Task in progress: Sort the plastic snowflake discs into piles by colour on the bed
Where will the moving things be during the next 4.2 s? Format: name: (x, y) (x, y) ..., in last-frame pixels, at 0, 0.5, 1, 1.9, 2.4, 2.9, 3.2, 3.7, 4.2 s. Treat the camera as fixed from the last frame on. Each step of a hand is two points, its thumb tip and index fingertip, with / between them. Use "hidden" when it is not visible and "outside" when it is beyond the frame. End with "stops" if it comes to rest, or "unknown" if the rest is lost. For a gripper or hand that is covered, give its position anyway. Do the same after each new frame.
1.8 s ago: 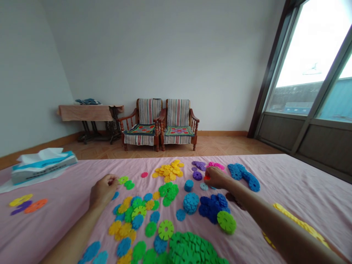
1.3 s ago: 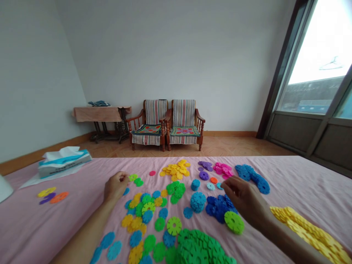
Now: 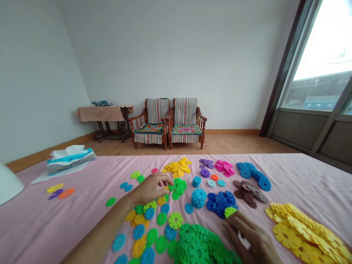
blue snowflake disc: (189, 208) hidden hidden (180, 211) stops
left hand: (167, 191)/(174, 187) (198, 207)/(214, 201) (197, 209)/(210, 196) (179, 218)/(183, 214) (155, 197)/(160, 199) (160, 213)/(166, 209) (161, 201)/(164, 201) (177, 210)/(181, 208) (175, 213)/(179, 210)
right hand: (227, 228)/(225, 235) (228, 227)/(228, 235) (229, 226)/(231, 237) (230, 226)/(234, 240) (229, 227)/(233, 240) (230, 228)/(233, 240) (228, 234)/(226, 240) stops

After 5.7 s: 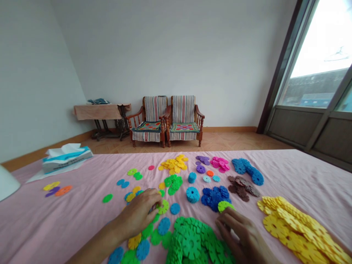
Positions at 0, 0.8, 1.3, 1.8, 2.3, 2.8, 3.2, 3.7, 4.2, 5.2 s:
small yellow disc: hidden hidden (155, 192) (151, 194) (151, 194) (155, 188) (160, 191) (156, 192) (160, 180) (161, 186)
left hand: (157, 209)/(160, 213) (161, 192)/(166, 190) (153, 196)/(159, 191) (140, 191)/(145, 192) (148, 197)/(153, 193) (152, 187)/(155, 188) (157, 193)/(158, 190) (151, 196)/(155, 192) (157, 181)/(157, 179) (159, 191)/(163, 187)

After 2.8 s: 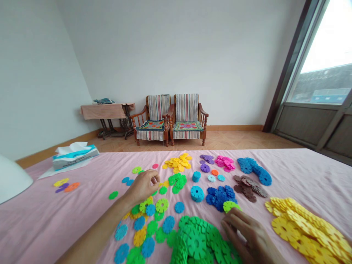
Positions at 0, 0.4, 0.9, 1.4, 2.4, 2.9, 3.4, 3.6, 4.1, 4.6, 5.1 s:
small yellow disc: (159, 186) (164, 189) (160, 190) (163, 178) (164, 184) (161, 182) (171, 162) hidden hidden hidden hidden
small yellow disc: (166, 184) (166, 184) (166, 184) (166, 184) (166, 186) (161, 184) (172, 163) hidden hidden hidden hidden
left hand: (156, 185)/(159, 186) (161, 191)/(162, 188) (155, 194)/(159, 190) (160, 179)/(161, 177) (163, 189)/(167, 185) (161, 186)/(159, 182) (171, 164)/(171, 161) (167, 174)/(169, 175) (160, 210)/(162, 212) (157, 208)/(160, 212) (157, 207)/(159, 211)
right hand: (225, 226)/(225, 235) (224, 226)/(224, 236) (225, 227)/(224, 236) (223, 226)/(223, 236) (223, 226)/(224, 239) (222, 226)/(223, 239) (224, 225)/(223, 233) (225, 226)/(224, 236) (245, 199)/(242, 202) (227, 210)/(228, 196) (230, 212)/(232, 190)

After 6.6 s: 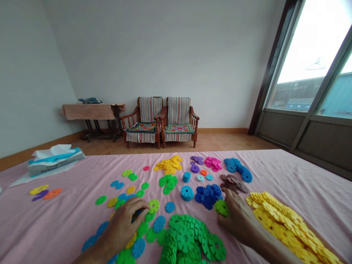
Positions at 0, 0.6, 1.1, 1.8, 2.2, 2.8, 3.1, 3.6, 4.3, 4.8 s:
stack of lime green discs: (222, 208) (224, 207) (223, 180) (215, 171) stops
left hand: (148, 211)/(151, 213) (148, 210)/(150, 212) (148, 211)/(150, 213) (148, 211)/(150, 213) (149, 212)/(151, 214) (149, 212)/(150, 214) (149, 212)/(150, 214) (148, 212)/(151, 215) (152, 220)/(154, 199) (142, 232)/(148, 204)
right hand: (223, 212)/(220, 190) (226, 214)/(222, 191) (223, 185)/(222, 170) (214, 176)/(215, 169) (215, 176)/(212, 162) (217, 175)/(212, 160) (204, 171)/(199, 164) (192, 168)/(193, 165) (205, 205)/(202, 208) (207, 213)/(204, 216)

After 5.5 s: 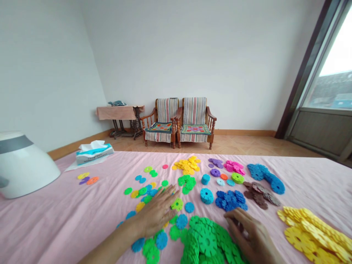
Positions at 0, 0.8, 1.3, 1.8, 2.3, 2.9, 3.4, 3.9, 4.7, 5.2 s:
blue snowflake disc: hidden (171, 196) (171, 196) (171, 195) (171, 196) (170, 195) (185, 203) (188, 204) (188, 202) (188, 205)
left hand: (177, 212)/(182, 191) (155, 194)/(156, 197) (164, 190)/(166, 190) (167, 198)/(174, 197) (167, 197)/(175, 195) (166, 198)/(170, 195) (183, 206)/(187, 201) (188, 210)/(196, 204) (185, 206)/(190, 204) (187, 209)/(194, 208)

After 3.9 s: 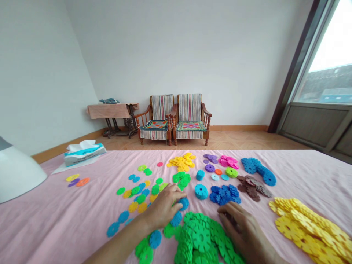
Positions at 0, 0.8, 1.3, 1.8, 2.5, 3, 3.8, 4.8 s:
blue snowflake disc: (184, 204) (183, 200) (183, 203) (183, 204) (184, 197) (188, 202) (212, 176) (200, 174)
blue snowflake disc: (182, 202) (182, 199) (182, 202) (182, 203) (184, 196) (187, 200) (211, 175) (200, 173)
left hand: (182, 207)/(191, 201) (179, 204)/(185, 201) (181, 207)/(188, 205) (181, 206)/(186, 206) (187, 197)/(184, 190) (192, 202)/(187, 191) (176, 183)/(176, 184) (172, 183)/(172, 183)
right hand: (222, 215)/(219, 220) (221, 215)/(219, 220) (221, 215)/(219, 220) (221, 215)/(218, 219) (217, 212)/(211, 212) (192, 211)/(184, 197) (212, 180)/(211, 176) (205, 177)/(199, 170)

